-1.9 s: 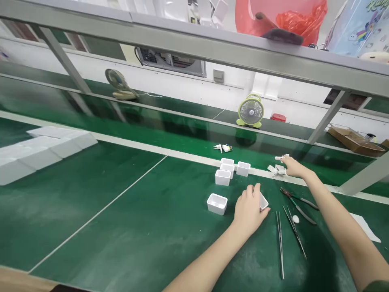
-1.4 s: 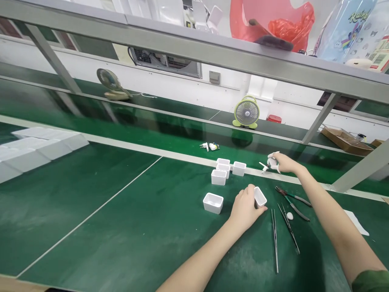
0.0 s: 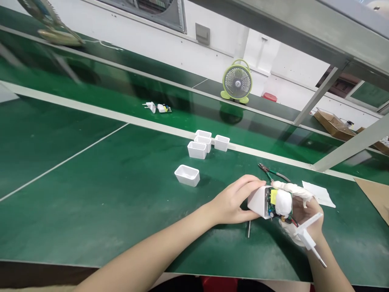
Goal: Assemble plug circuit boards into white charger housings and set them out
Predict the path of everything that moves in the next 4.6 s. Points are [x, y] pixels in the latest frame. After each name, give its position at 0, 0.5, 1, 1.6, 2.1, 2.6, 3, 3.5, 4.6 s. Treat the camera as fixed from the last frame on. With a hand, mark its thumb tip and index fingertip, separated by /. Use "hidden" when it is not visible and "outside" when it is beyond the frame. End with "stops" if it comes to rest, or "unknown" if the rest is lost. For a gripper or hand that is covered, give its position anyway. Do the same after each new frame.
white charger housing: [258, 201] [258, 203] [258, 203] [258, 199] [258, 204] [261, 198] [259, 198] [260, 197] [267, 201]
circuit board with white plug: [286, 208] [284, 208] [282, 208] [270, 206] [252, 206] [254, 198] [255, 196] [255, 194] [259, 205]
left hand: [262, 212]/[269, 185] [261, 213]/[269, 187] [262, 213]/[268, 187] [261, 220]/[269, 184] [251, 225]/[266, 184] [244, 212]/[264, 182] [244, 210]/[263, 180] [246, 208]/[262, 179] [248, 228]/[268, 190]
right hand: [280, 223]/[289, 193] [279, 227]/[286, 196] [277, 229]/[280, 194] [273, 217]/[270, 179] [258, 211]/[257, 189] [261, 203]/[264, 193] [260, 204]/[264, 192] [258, 205]/[264, 191] [266, 211]/[273, 199]

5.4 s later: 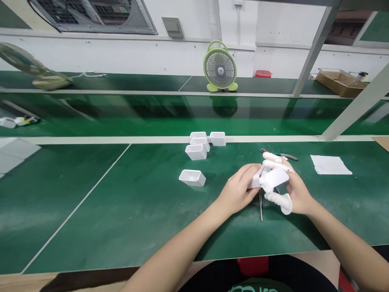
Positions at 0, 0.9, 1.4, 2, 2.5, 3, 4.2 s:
white charger housing: [256, 178] [248, 167] [248, 171] [247, 174] [255, 172] [260, 178] [259, 182]
circuit board with white plug: [270, 179] [280, 169] [275, 172] [274, 177] [284, 173] [291, 179] [282, 186]
left hand: [258, 185]/[264, 167] [244, 161]/[255, 157] [242, 161]/[257, 160] [241, 162]/[255, 164] [261, 185]/[264, 159] [268, 196]/[265, 163] [266, 195]/[268, 166]
right hand: [262, 197]/[263, 165] [285, 174]/[283, 161] [273, 178]/[283, 149] [272, 187]/[273, 161] [287, 187]/[280, 155] [289, 194]/[293, 158] [283, 202]/[285, 171]

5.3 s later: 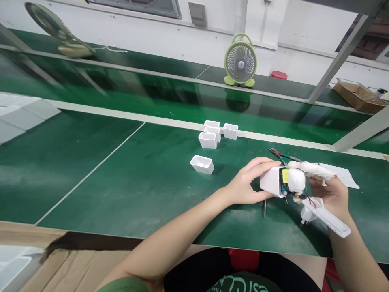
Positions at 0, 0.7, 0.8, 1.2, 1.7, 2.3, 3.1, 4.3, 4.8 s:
white charger housing: [272, 181] [272, 183] [271, 183] [271, 182] [271, 180] [262, 175] [255, 178] stops
circuit board with white plug: [297, 186] [298, 188] [298, 188] [296, 187] [289, 186] [262, 169] [251, 172] [253, 169] [253, 170]
left hand: [277, 194]/[285, 165] [275, 192]/[286, 166] [275, 192]/[285, 166] [275, 191]/[285, 166] [276, 192]/[284, 163] [259, 161]/[264, 156] [253, 152]/[248, 173] [263, 177]/[258, 168] [258, 177]/[259, 164]
right hand: [295, 203]/[306, 170] [297, 206]/[304, 173] [299, 207]/[306, 173] [296, 207]/[307, 172] [285, 203]/[294, 170] [261, 181]/[266, 160] [259, 183]/[256, 167] [257, 183]/[253, 172] [258, 183]/[252, 174]

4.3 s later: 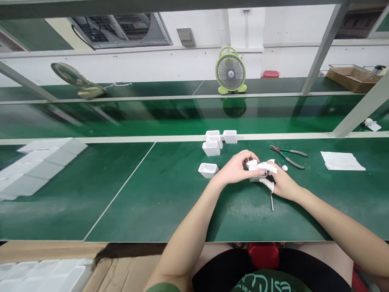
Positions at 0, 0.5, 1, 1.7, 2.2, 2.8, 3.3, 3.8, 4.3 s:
white charger housing: [257, 174] [256, 174] [259, 173] [259, 174] [260, 176] [260, 174] [258, 173] [251, 184] [250, 188]
circuit board with white plug: [254, 167] [253, 168] [253, 168] [253, 168] [253, 170] [255, 171] [253, 170] [245, 179] [245, 184]
left hand: [264, 172]/[259, 165] [259, 173]/[259, 161] [257, 178]/[259, 169] [257, 179]/[258, 170] [256, 183]/[260, 170] [255, 183]/[262, 168] [256, 182]/[266, 159] [241, 143]/[250, 135] [242, 142]/[255, 142]
right hand: [261, 179]/[255, 170] [261, 179]/[254, 171] [261, 181]/[259, 166] [264, 181]/[259, 165] [258, 169]/[259, 163] [259, 180]/[258, 164] [260, 179]/[254, 170] [260, 187]/[254, 182] [257, 192]/[246, 187]

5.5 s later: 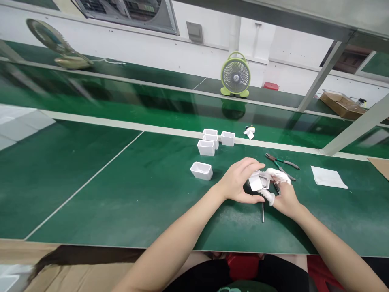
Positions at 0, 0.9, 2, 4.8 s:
white charger housing: [262, 181] [270, 182] [195, 144] [195, 144]
circuit board with white plug: [258, 182] [261, 185] [187, 120] [187, 120]
left hand: [264, 200]/[266, 166] [266, 196]/[264, 175] [246, 158]/[248, 151] [232, 258]/[235, 248]
right hand: [259, 190]/[259, 175] [283, 192]/[280, 176] [278, 167]/[276, 166] unknown

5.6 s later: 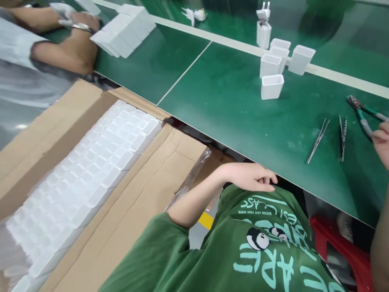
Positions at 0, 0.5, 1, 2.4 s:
left hand: [275, 184]/[277, 183] [291, 10]/[295, 2] [283, 60]/[283, 56] [280, 82]/[280, 89]

